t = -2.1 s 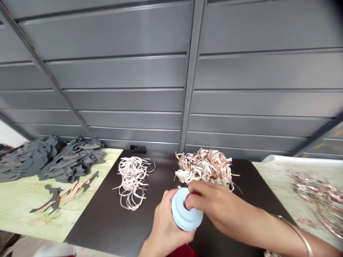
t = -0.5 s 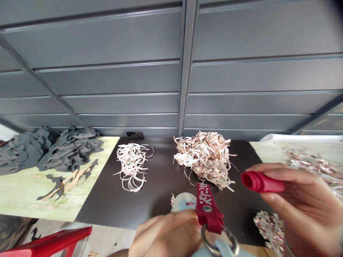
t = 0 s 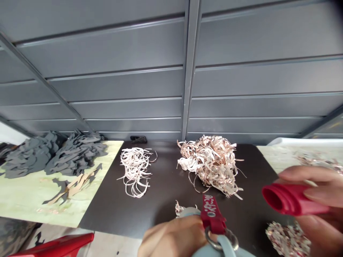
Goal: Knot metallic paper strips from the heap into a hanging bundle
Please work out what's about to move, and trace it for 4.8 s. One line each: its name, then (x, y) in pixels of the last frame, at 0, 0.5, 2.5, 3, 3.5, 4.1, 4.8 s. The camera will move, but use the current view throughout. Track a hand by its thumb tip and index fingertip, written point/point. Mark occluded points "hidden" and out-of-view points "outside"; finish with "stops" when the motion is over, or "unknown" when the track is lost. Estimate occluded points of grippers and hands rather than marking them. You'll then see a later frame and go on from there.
pale blue and white water bottle: hidden (198, 224) (130, 135) (132, 136) (129, 134) (136, 137) (136, 137)
red bottle cap: (253, 196) (233, 198) (129, 128) (131, 129) (128, 127) (134, 129) (134, 129)
rose-gold metallic strip: hidden hidden hidden hidden hidden (197, 183) (185, 192)

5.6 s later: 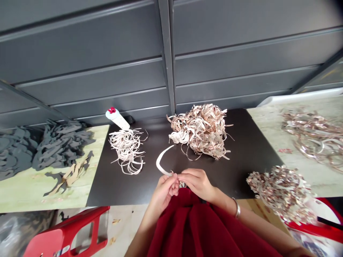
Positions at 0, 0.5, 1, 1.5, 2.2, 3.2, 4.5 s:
rose-gold metallic strip: (161, 161) (170, 201) (182, 212) (185, 209) (171, 212) (161, 178) (166, 172)
left hand: (178, 173)/(177, 182) (176, 176)/(180, 182) (177, 180)/(183, 179) (177, 180)/(183, 178) (173, 181)/(178, 194) (180, 189)/(173, 195) (175, 194)/(180, 202)
right hand: (181, 178)/(176, 179) (183, 177)/(177, 177) (183, 175)/(181, 182) (182, 175)/(182, 182) (178, 177)/(179, 183) (174, 187)/(178, 190) (172, 194)/(182, 196)

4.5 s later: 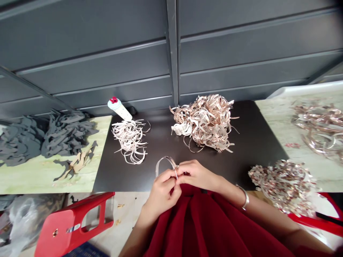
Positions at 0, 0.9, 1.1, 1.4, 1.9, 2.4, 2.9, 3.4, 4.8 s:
rose-gold metallic strip: (168, 161) (175, 163) (173, 162) (175, 164) (172, 166) (171, 166) (175, 168) (171, 167) (169, 184)
left hand: (176, 183)/(180, 190) (182, 175)/(181, 164) unknown
right hand: (173, 182)/(182, 184) (179, 171)/(175, 169) (182, 170)/(175, 166) (183, 171)/(177, 169) (180, 169)/(183, 175) (188, 165)/(182, 165) (184, 172)/(182, 174) (186, 172)/(184, 175) (177, 157)/(172, 156)

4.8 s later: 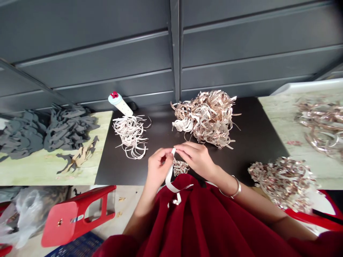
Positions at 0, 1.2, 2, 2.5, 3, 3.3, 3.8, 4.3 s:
rose-gold metallic strip: (169, 177) (173, 179) (172, 158) (173, 155) (176, 153) (176, 153) (172, 161) (173, 155)
left hand: (172, 154)/(177, 152) (170, 153)/(173, 161) (175, 159)/(171, 167) (181, 173)/(176, 181) (176, 169)/(176, 178) (177, 170)/(178, 178) (179, 173)/(182, 173) (178, 168)/(183, 162)
right hand: (178, 151)/(172, 150) (177, 150)/(178, 156) (176, 158)/(175, 164) (177, 174)/(180, 174) (182, 166)/(179, 166) (182, 167)/(178, 170) (182, 166)/(178, 172) (181, 162)/(181, 167)

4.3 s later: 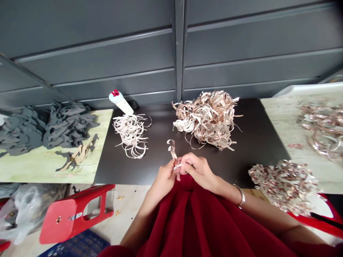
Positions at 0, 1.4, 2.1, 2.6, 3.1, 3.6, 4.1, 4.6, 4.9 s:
rose-gold metallic strip: (175, 156) (180, 158) (176, 158) (177, 165) (180, 160) (179, 159) (183, 154) (188, 145) (178, 165)
white backing strip: hidden hidden hidden hidden hidden hidden (184, 161) (159, 161) (155, 162)
left hand: (179, 169)/(184, 164) (182, 164)/(187, 165) (179, 166)/(184, 163) (175, 165)/(182, 169) (182, 167)/(188, 169) (182, 168)/(186, 164) (179, 169)/(183, 159) (162, 164)/(162, 159) (154, 161)/(152, 157)
right hand: (183, 163)/(182, 168) (186, 164)/(181, 166) (181, 180)/(174, 170) (189, 181)/(180, 167) (185, 169)/(180, 170) (186, 168)/(180, 169) (190, 154)/(191, 153) (193, 146)/(192, 147) (185, 168)/(179, 163)

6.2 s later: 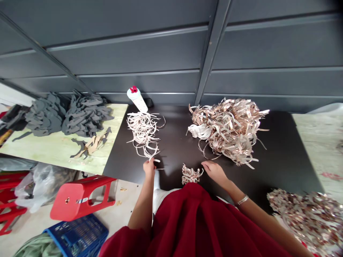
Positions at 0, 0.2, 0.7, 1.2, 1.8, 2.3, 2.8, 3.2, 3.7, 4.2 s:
white backing strip: (152, 156) (151, 154) (155, 154) (159, 153) (171, 161) (174, 160) (177, 163) (176, 176) (169, 168) (162, 155)
right hand: (204, 165)/(200, 165) (201, 168)/(198, 171) (201, 170)/(198, 171) (165, 160)/(165, 155) (181, 164)/(175, 166) (183, 166)/(179, 166) (184, 175)/(182, 175) (191, 169)/(188, 171) (191, 166)/(190, 166) (204, 160)/(205, 157)

